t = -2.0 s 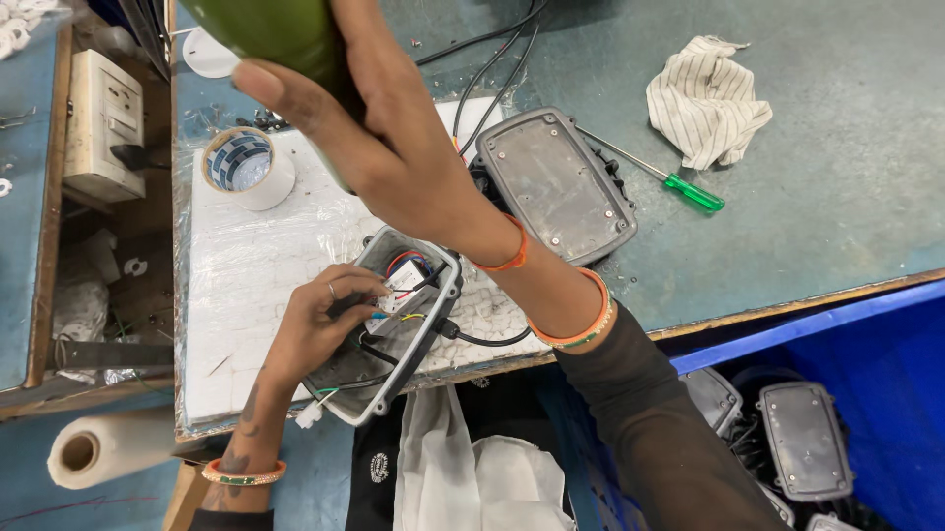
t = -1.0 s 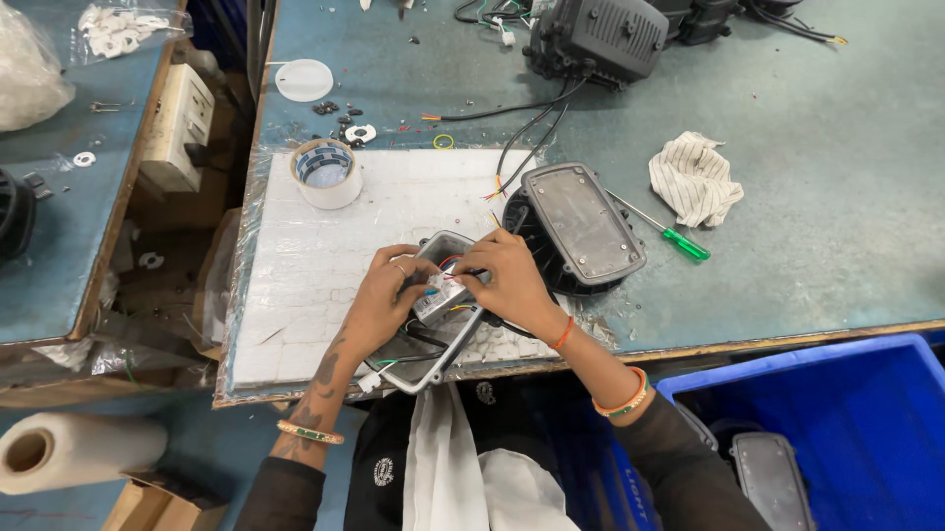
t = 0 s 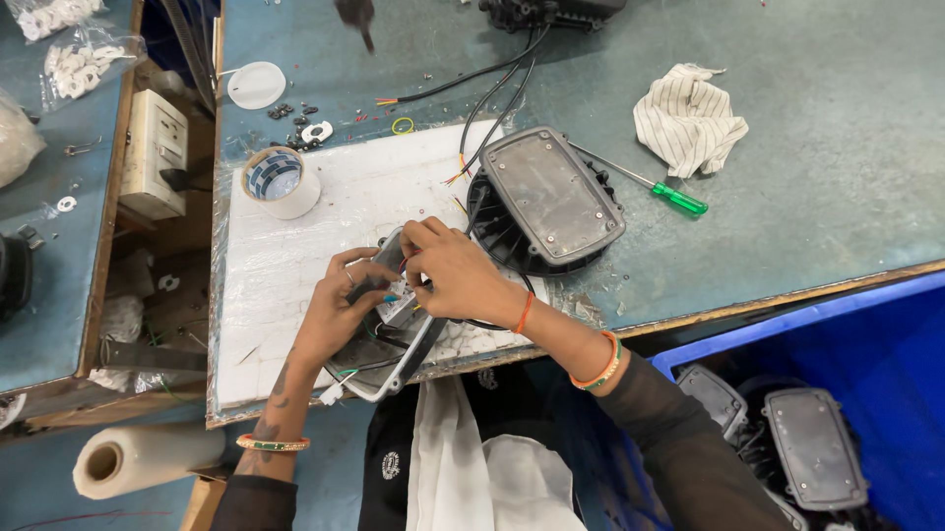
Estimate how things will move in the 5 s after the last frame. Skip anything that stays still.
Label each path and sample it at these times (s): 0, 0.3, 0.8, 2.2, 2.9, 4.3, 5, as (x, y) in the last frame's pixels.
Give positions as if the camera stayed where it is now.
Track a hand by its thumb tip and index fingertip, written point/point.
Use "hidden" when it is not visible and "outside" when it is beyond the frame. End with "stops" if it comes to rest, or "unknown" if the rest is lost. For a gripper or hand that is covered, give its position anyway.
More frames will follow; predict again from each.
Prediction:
green electric screwdriver: (356, 15) (356, 15) (356, 15) hidden outside (309, 141) (360, 109)
open grey housing with LED driver: (387, 317) (388, 316) (389, 319) (406, 313) (409, 301) stops
left hand: (385, 302)/(393, 278) (388, 301)/(394, 279) (395, 297)/(396, 275) (398, 294)/(397, 276) stops

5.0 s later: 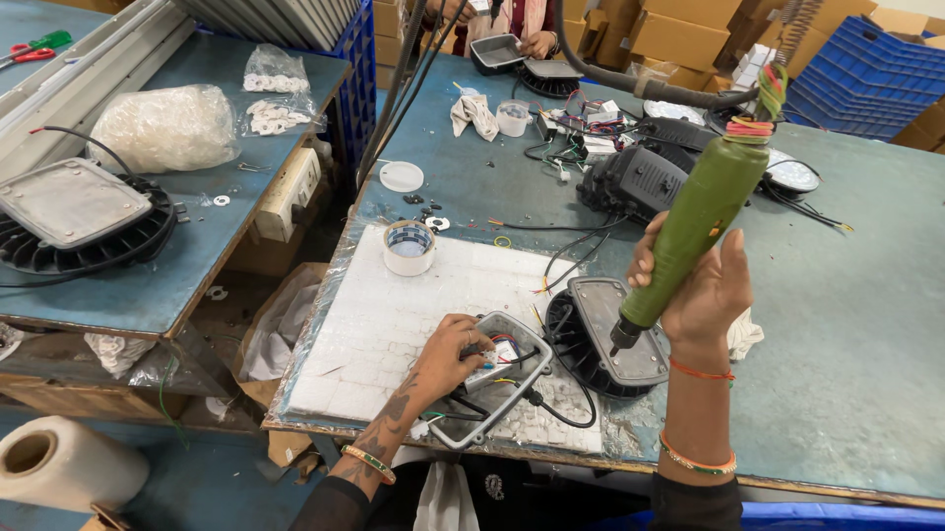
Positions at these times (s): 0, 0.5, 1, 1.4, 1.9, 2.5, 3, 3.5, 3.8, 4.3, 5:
green electric screwdriver: (691, 229) (676, 226) (612, 228) (634, 236) (612, 236) (604, 236) (563, 248) (532, 261) (532, 260) (533, 261) (508, 263)
right hand: (752, 233)/(655, 234) (736, 230)/(639, 233) (640, 234)/(578, 234) (666, 240)/(604, 241) (640, 241)/(578, 239) (631, 242)/(571, 239) (583, 262)/(531, 254) (545, 268)/(507, 266) (543, 268)/(505, 268) (544, 267)/(507, 267) (513, 275)/(488, 278)

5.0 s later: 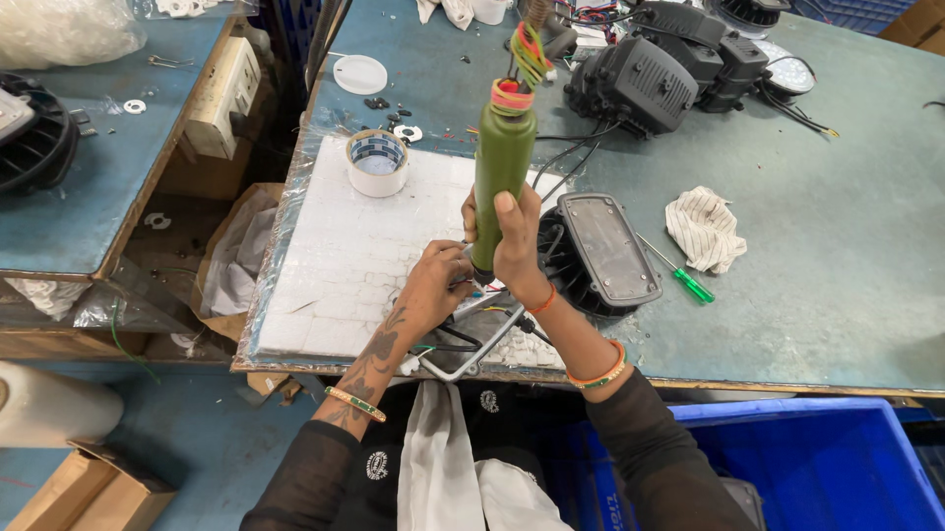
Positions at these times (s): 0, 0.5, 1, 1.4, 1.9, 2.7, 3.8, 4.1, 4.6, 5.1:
green electric screwdriver: (501, 180) (499, 179) (471, 193) (561, 145) outside stops
open grey housing with LED driver: (470, 311) (469, 313) (472, 324) (476, 311) (467, 314) (472, 316) (463, 310) (454, 312) (462, 310) (489, 320)
black power cable: (542, 336) (542, 336) (542, 336) (542, 336) (542, 336) (542, 336) (542, 336) (542, 336) (554, 335) (567, 334)
left hand: (471, 293)/(474, 274) (471, 294)/(472, 275) (473, 299)/(478, 277) (468, 294)/(478, 274) (468, 296)/(479, 275) (461, 291)/(476, 274) (448, 275)/(449, 233) (391, 269)/(390, 244) (412, 317)/(421, 285) (440, 335)/(447, 315)
right hand: (508, 194)/(476, 198) (509, 196)/(475, 204) (495, 211)/(458, 214) (587, 154)/(539, 155) (511, 255)/(515, 242) (502, 293)/(504, 286) (506, 274)/(503, 265) (487, 289)/(484, 267) (473, 268)/(475, 255) (527, 301)/(535, 280)

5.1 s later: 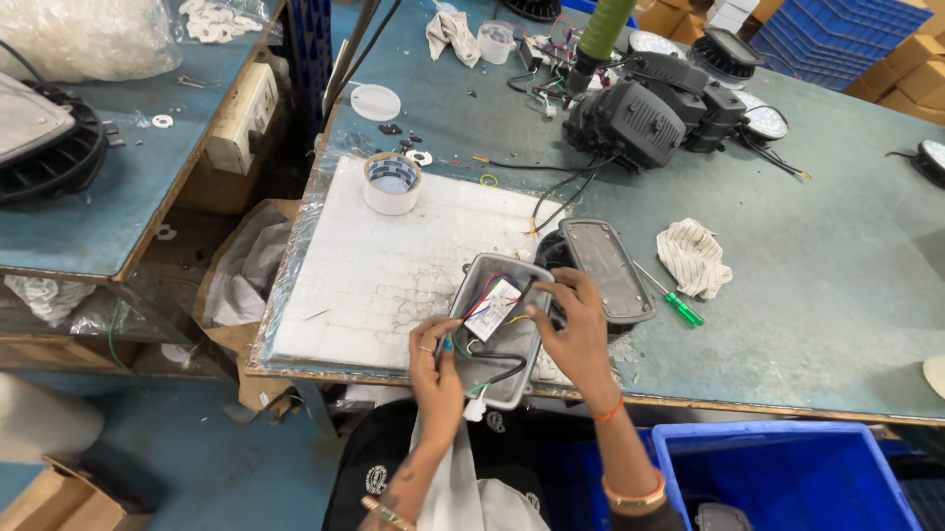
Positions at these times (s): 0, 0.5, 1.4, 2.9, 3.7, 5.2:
black finned lamp with grey plate: (598, 277) (598, 277) (598, 277) (590, 259) (602, 240) (602, 240)
black power cable: (573, 349) (579, 345) (548, 329) (576, 338) (578, 347) (572, 333)
left hand: (449, 345)/(456, 325) (463, 331)/(478, 317) (496, 323)/(504, 317) (492, 326)/(497, 318) (491, 341)/(500, 307) (487, 325)/(489, 313)
right hand: (533, 312)/(540, 292) (586, 344)/(588, 337) (546, 333)/(547, 315) (600, 302)/(606, 274) (567, 346)/(569, 338) (562, 338)/(564, 326)

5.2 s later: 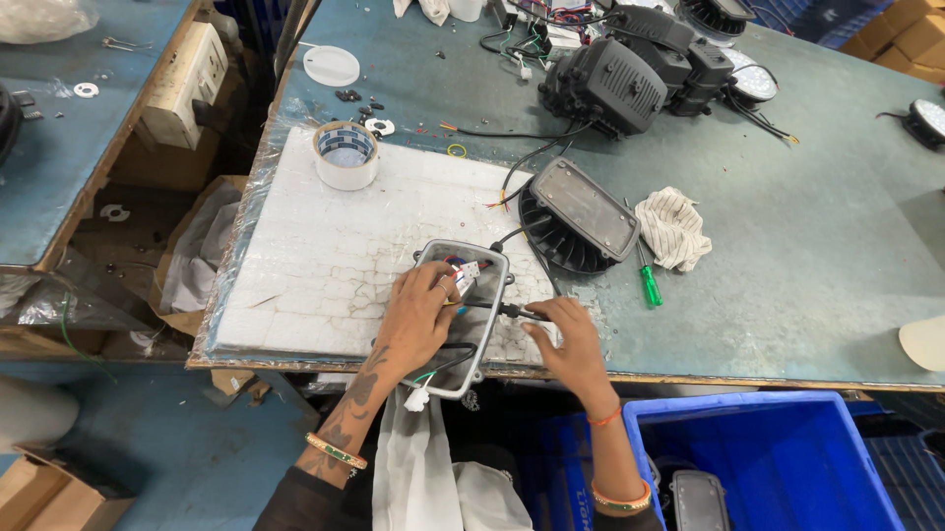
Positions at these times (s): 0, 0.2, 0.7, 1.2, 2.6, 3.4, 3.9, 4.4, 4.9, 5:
black power cable: (543, 317) (556, 324) (550, 319) (579, 351) (583, 307) stops
white connector on short black lead: (416, 398) (416, 398) (416, 398) (416, 398) (416, 398) (416, 398) (452, 363) (424, 407) (431, 355) (425, 346)
left hand: (452, 311)/(454, 298) (451, 311)/(451, 298) (453, 317)/(446, 305) (436, 327)/(447, 290) (429, 331)/(435, 312) (419, 326)/(426, 311) (420, 326)/(425, 303) (398, 343)/(405, 321) (420, 371)/(417, 346) (416, 354)/(415, 330)
right hand: (529, 324)/(532, 312) (549, 327)/(552, 319) (542, 321)/(543, 319) (469, 321)/(469, 308) (493, 308)/(482, 300) (471, 360)/(470, 352) (474, 354)/(472, 347) (453, 359)/(449, 354) (468, 350)/(466, 350) (468, 345)/(464, 346)

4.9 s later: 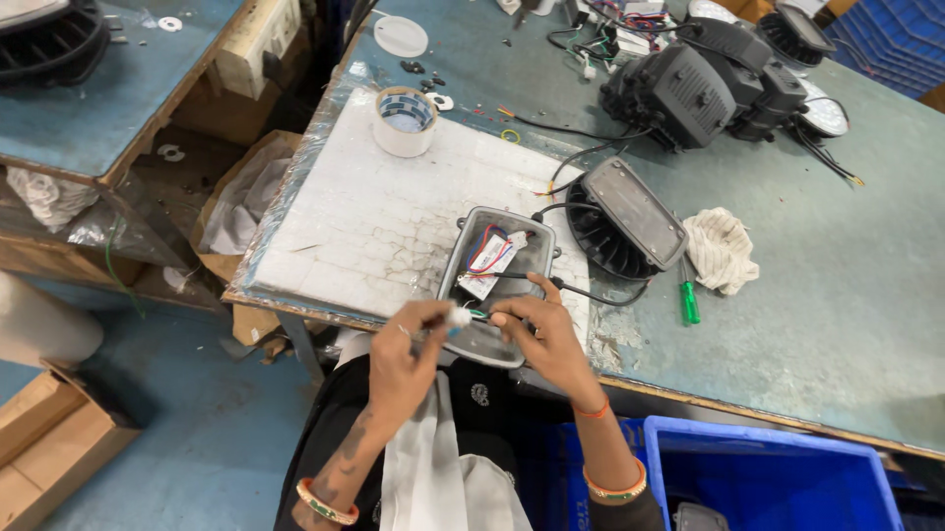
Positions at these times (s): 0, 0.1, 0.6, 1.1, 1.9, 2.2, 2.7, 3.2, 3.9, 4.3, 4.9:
open grey housing with LED driver: (495, 286) (494, 286) (494, 284) (496, 285) (521, 299) (523, 299) (520, 301) (523, 303) (525, 302) (528, 302) (537, 312)
white connector on short black lead: (459, 316) (455, 307) (477, 287) (497, 273) (547, 292) (555, 290) (563, 293) (574, 302) (575, 310) (576, 318) (586, 322)
left hand: (446, 330)/(447, 305) (444, 313)/(446, 291) (461, 286)/(463, 263) (464, 270)/(471, 247) (475, 312)/(475, 280) (455, 300)/(470, 281) (464, 308)/(481, 286) (466, 310)/(484, 289) (470, 309)/(486, 292) (472, 311)/(488, 293) (479, 324)/(499, 303)
right hand: (496, 319)/(493, 319) (497, 314)/(492, 316) (480, 313)/(477, 305) (500, 289)/(500, 265) (545, 301)/(548, 283) (550, 301)/(556, 283) (556, 304)/(562, 286) (566, 312)/(573, 296) (572, 323)/(571, 303) (577, 334)/(573, 311) (572, 330)/(572, 313)

